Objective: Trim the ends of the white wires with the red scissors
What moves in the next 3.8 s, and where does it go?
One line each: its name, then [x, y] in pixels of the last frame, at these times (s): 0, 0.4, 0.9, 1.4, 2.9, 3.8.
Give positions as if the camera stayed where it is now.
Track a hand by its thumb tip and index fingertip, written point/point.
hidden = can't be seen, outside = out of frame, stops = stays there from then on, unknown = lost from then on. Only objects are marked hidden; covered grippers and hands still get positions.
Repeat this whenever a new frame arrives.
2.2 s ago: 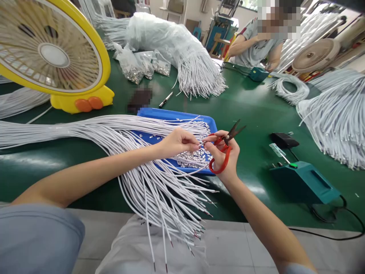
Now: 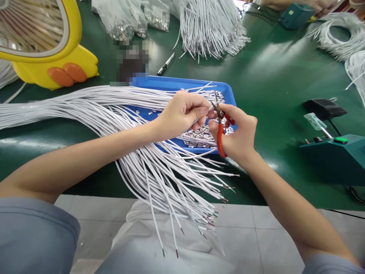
red-handled scissors: [221, 122] [221, 121] [254, 114] [250, 117] [220, 122] [229, 122]
white wire: [210, 110] [210, 110] [217, 113] [217, 117] [210, 109] [203, 94]
left hand: [220, 110]/[207, 121] [220, 109]/[211, 117] [215, 117]/[213, 121] [217, 121]/[213, 126] [215, 108]/[214, 112] [208, 94]/[207, 103]
right hand: [212, 123]/[209, 111] [212, 124]/[209, 111] [224, 113]/[235, 100] [221, 117]/[231, 103] [211, 124]/[208, 111] [215, 115]/[215, 107]

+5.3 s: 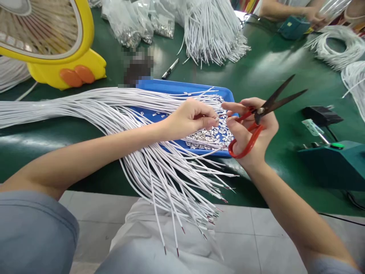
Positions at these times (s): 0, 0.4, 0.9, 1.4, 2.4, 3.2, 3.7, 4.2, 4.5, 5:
red-handled scissors: [257, 119] [249, 124] [259, 111] [269, 107] [267, 111] hidden hidden hidden hidden hidden
white wire: [218, 119] [218, 123] [229, 141] [229, 176] hidden hidden hidden hidden hidden hidden
left hand: [218, 122]/[212, 130] [219, 125]/[213, 132] [233, 137]/[222, 145] [224, 189]/[209, 180] [188, 101]/[190, 101] unknown
right hand: [226, 120]/[241, 103] [219, 124]/[237, 109] [243, 101]/[254, 93] [257, 95]/[266, 90] [257, 98]/[263, 93] unknown

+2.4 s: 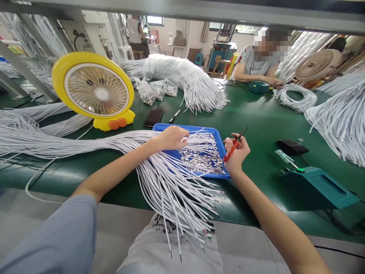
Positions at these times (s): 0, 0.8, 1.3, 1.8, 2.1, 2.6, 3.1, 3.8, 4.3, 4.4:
red-handled scissors: [235, 145] [252, 120] [231, 126] [224, 127] [231, 122] [225, 126] [229, 124] [227, 125] [230, 123] [220, 130]
white wire: [187, 138] [192, 124] [200, 131] [196, 127] [193, 121] [193, 127] [197, 128] [198, 131] [197, 128] [192, 122]
left hand: [186, 139]/[187, 139] [195, 131]/[198, 139] [203, 139]/[201, 140] [199, 132]/[198, 132] [199, 125]/[197, 127] [196, 126]/[198, 131] [203, 134]/[201, 136] [201, 130]/[201, 138] [201, 129]/[200, 134] [194, 123]/[198, 129]
right hand: [227, 138]/[231, 134] [231, 117]/[232, 111] [203, 128]/[215, 116] [199, 129]/[209, 117] [206, 120]/[214, 111] [201, 127]/[208, 114] [202, 126]/[210, 114] [200, 128]/[210, 115] [203, 124]/[210, 113] [201, 126]/[206, 113]

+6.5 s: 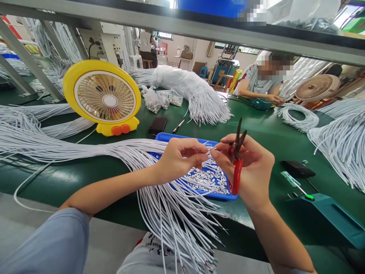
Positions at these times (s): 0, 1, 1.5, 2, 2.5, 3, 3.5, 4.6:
red-handled scissors: [236, 159] [238, 154] [239, 156] [240, 157] [229, 168] [237, 163] [235, 165] [233, 174]
white wire: [208, 153] [207, 152] [208, 153] [225, 194] [222, 252] hidden hidden hidden
white wire: hidden hidden hidden hidden hidden hidden [181, 148] [210, 173]
left hand: [214, 157]/[209, 157] [211, 151]/[209, 161] [212, 156]/[209, 161] [224, 199]/[220, 199] [219, 253]/[216, 253] [194, 167]/[192, 166] [177, 149]/[175, 149] [209, 176]/[210, 180]
right hand: [209, 156]/[220, 143] [212, 150]/[221, 139] [212, 151]/[223, 141] [220, 157]/[227, 149] [223, 163]/[224, 157] [229, 159]/[232, 154] [229, 160]/[230, 155] [216, 172]/[222, 166]

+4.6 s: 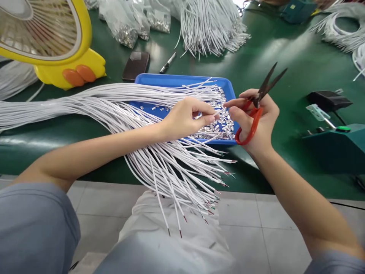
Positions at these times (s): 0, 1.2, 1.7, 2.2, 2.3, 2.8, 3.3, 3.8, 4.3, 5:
red-handled scissors: [255, 107] [239, 118] [231, 122] [224, 123] [223, 123] [225, 126] [252, 114] [244, 121] [244, 120] [250, 117]
left hand: [216, 117]/[217, 123] [213, 112]/[213, 120] [219, 110]/[214, 117] [214, 111]/[215, 117] [214, 112]/[215, 118] [218, 114]/[217, 120] [216, 120]/[216, 124] [214, 124]/[213, 125] [215, 120]/[212, 120] [213, 120]/[215, 126]
right hand: [227, 109]/[238, 98] [219, 116]/[223, 105] [217, 120]/[216, 112] [213, 126]/[210, 115] [213, 126]/[211, 117] [216, 125]/[212, 118] [224, 117]/[233, 101] [218, 121]/[230, 104] [220, 118]/[229, 107] [221, 116]/[234, 104]

